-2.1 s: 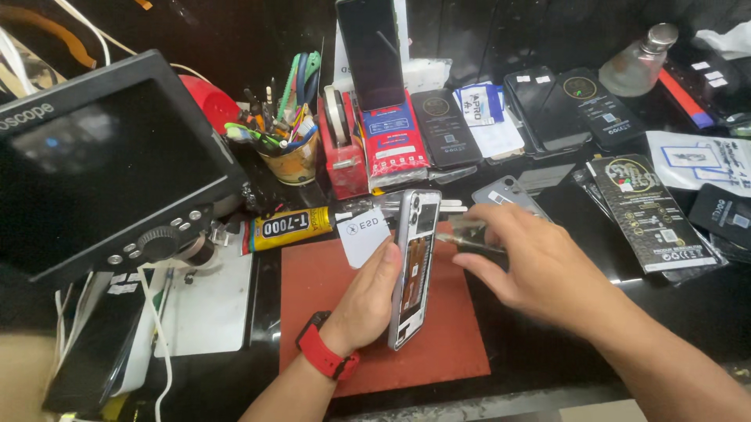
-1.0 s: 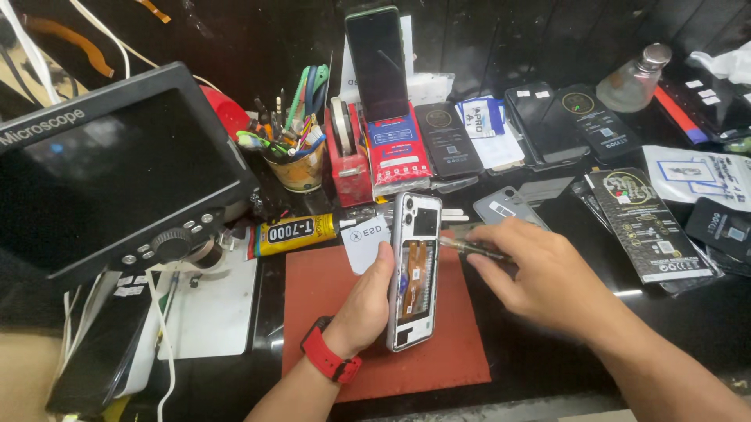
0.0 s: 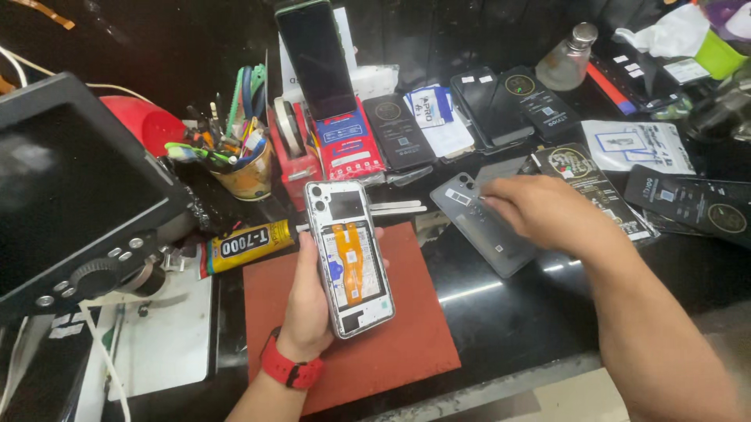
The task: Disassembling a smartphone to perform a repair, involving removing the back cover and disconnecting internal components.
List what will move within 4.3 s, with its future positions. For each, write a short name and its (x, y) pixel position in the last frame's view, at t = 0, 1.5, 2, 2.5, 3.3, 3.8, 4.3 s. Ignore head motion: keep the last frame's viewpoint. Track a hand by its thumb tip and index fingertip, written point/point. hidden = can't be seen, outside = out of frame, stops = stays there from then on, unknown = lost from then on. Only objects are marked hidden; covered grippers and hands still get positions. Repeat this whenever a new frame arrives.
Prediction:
opened smartphone with orange flex cables: (349, 258) (358, 266) (343, 263) (343, 263) (361, 274) stops
silver phone midframe: (349, 258) (353, 268) (376, 237) (485, 216) (479, 224) stops
dark-handled pry knife: hidden (435, 344) (463, 306) (454, 304) (440, 300) (411, 299) (433, 268)
black plastic speaker cover: hidden hidden (359, 322) (356, 330) (371, 341) stops
left hand: (303, 234)/(362, 219) (303, 244)/(380, 240) (302, 241)/(368, 223) (296, 243)/(357, 216) (318, 264)/(379, 245) (319, 264)/(371, 230) (320, 266)/(370, 224)
right hand: (490, 205)/(484, 197) (398, 333)/(375, 297) (430, 311)/(410, 278) (546, 261)/(517, 244) (406, 278)/(388, 243) (387, 268)/(367, 242) (387, 255)/(396, 246)

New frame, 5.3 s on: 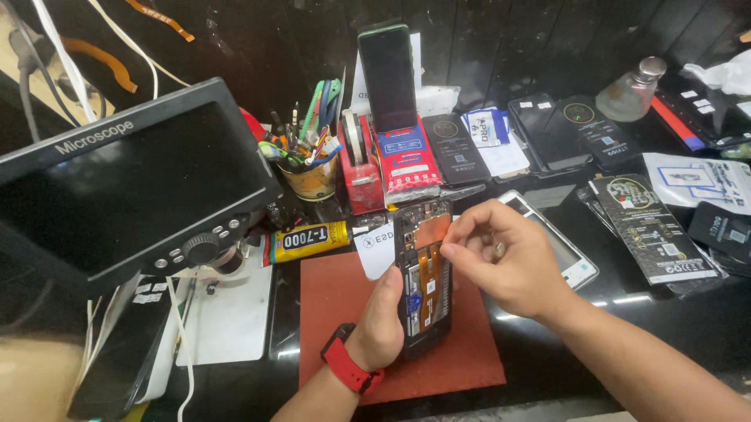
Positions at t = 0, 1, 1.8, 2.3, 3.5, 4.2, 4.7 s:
dark-handled pry knife: (498, 249) (482, 262) (477, 250) (478, 243) (477, 250) (468, 268) (469, 250)
black plastic speaker cover: (427, 339) (424, 338) (423, 327) (425, 330) (426, 330) (423, 327) (423, 323)
right hand: (446, 247)/(457, 239) (442, 244)/(451, 240) (430, 245)/(442, 241) (430, 244)/(450, 244) (432, 247)/(466, 253) (422, 255)/(458, 266) (422, 250)/(467, 253)

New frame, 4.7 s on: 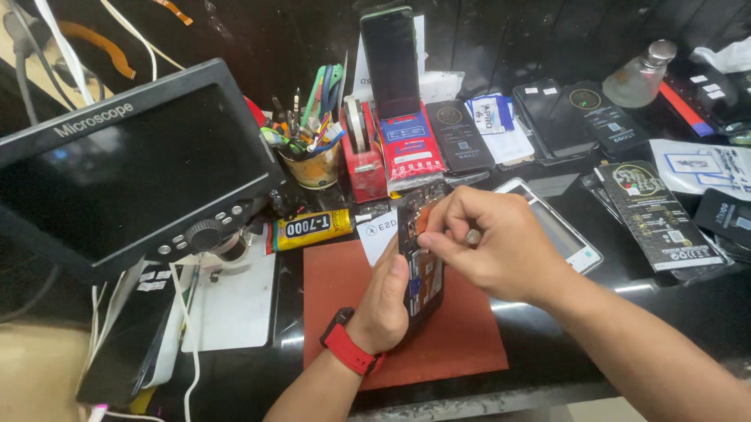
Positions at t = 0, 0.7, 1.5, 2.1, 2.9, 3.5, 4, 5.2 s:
opened smartphone with orange flex cables: (421, 260) (423, 265) (390, 245) (339, 226) (341, 220) (342, 223) (343, 222) (353, 226)
dark-handled pry knife: (473, 237) (478, 242) (495, 230) (445, 257) (483, 262) stops
metal tweezers: hidden hidden (441, 211) (441, 211) (439, 224) (423, 280) (421, 279) (416, 283)
black plastic speaker cover: (426, 311) (428, 316) (410, 304) (375, 265) (373, 263) (376, 269) (378, 269) (381, 273)
left hand: (400, 253)/(440, 217) (403, 253)/(440, 215) (349, 228)/(406, 203) (299, 220)/(328, 194) (295, 221)/(332, 190) (309, 221)/(343, 192) (320, 221)/(350, 194) (336, 218)/(361, 199)
right hand: (425, 238)/(471, 240) (426, 238)/(479, 243) (452, 227)/(464, 230) (447, 269)/(440, 247) (442, 234)/(431, 217) (423, 289)/(420, 284) (423, 286)/(435, 287) (414, 289)/(413, 283)

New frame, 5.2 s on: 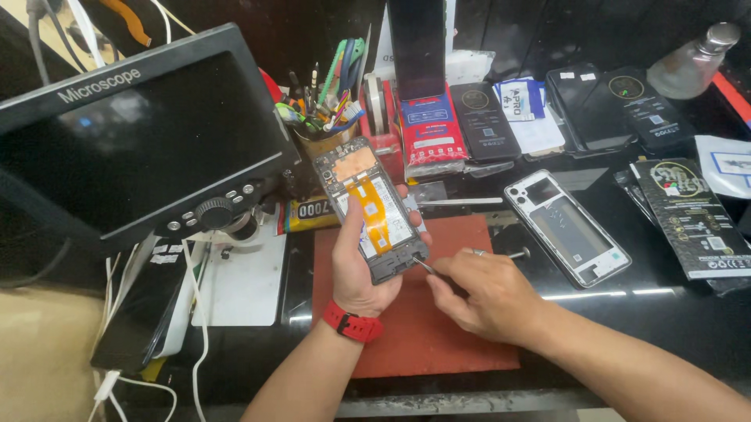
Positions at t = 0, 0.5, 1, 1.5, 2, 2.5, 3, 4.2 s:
opened smartphone with orange flex cables: (371, 210) (371, 208) (364, 205) (376, 202) (400, 214) (421, 227) (435, 236) (387, 224)
metal tweezers: (434, 273) (434, 269) (515, 214) (587, 191) (577, 189) (558, 204) (534, 222) (469, 259)
black plastic speaker cover: (398, 261) (400, 261) (484, 212) (563, 188) (545, 187) stops
left hand: (354, 201)/(381, 182) (357, 199)/(386, 179) (344, 194)/(375, 176) (352, 197)/(387, 173) (351, 208)/(417, 178) (373, 215)/(446, 206) (397, 224)/(463, 218) (362, 255)/(420, 198)
right hand: (432, 279)/(431, 273) (440, 277)/(438, 283) (521, 222)/(517, 225) (583, 200)/(583, 192) (570, 191)/(572, 183) (500, 226)/(495, 212) (489, 226)/(480, 215) (462, 269)/(441, 248)

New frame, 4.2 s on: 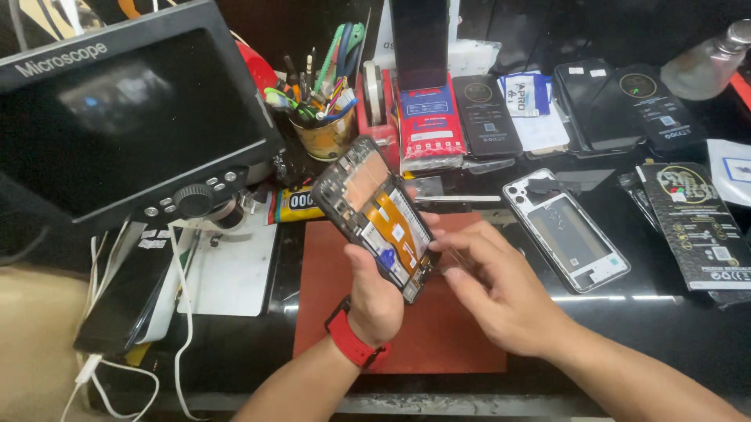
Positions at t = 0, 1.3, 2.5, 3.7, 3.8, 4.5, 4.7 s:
opened smartphone with orange flex cables: (375, 220) (364, 211) (379, 220) (375, 218) stops
metal tweezers: (460, 260) (431, 282) (442, 331) (445, 328) (448, 323) (448, 319) (437, 326)
left hand: (346, 252)/(412, 194) (321, 218)/(377, 175) (332, 215)/(402, 188) (325, 216)/(405, 190) (324, 215)/(403, 187) (324, 214)/(394, 182) (326, 215)/(403, 187)
right hand: (452, 270)/(432, 247) (437, 297)/(436, 288) (444, 298)/(420, 270) (444, 292)/(418, 267) (432, 281)/(420, 265) (433, 279)/(417, 262) (440, 295)/(418, 265)

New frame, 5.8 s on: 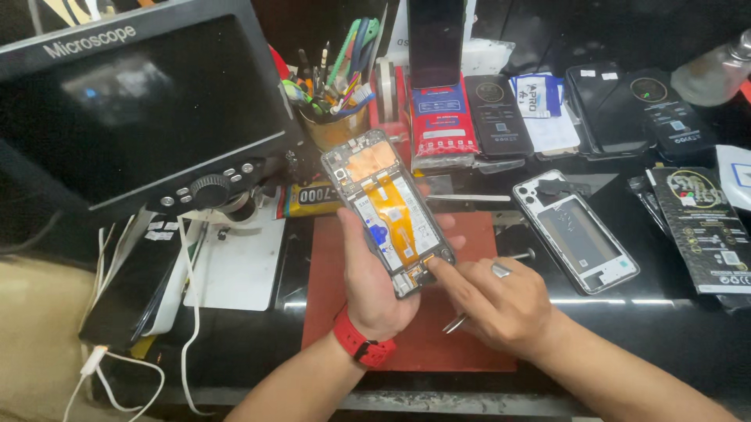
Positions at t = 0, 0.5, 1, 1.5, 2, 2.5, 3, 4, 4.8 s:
opened smartphone with orange flex cables: (387, 215) (388, 212) (434, 231) (457, 242) (458, 245) (463, 248) (462, 245) (490, 259) (492, 264)
metal tweezers: (458, 321) (455, 320) (527, 300) (518, 293) (508, 292) (505, 292) (520, 290) (558, 240) (556, 239)
left hand: (340, 212)/(420, 188) (342, 211)/(409, 181) (419, 236)/(469, 216) (472, 271)/(481, 230) (474, 275)/(486, 235) (482, 282)/(493, 239) (481, 272)/(492, 229) (497, 288)/(513, 249) (498, 294)/(523, 279)
right hand: (454, 287)/(434, 261) (457, 296)/(429, 266) (487, 260)/(492, 237) (486, 251)/(490, 223) (487, 253)/(481, 225) (490, 252)/(483, 226) (491, 246)/(487, 224) (509, 244)/(493, 231) (508, 244)/(496, 240)

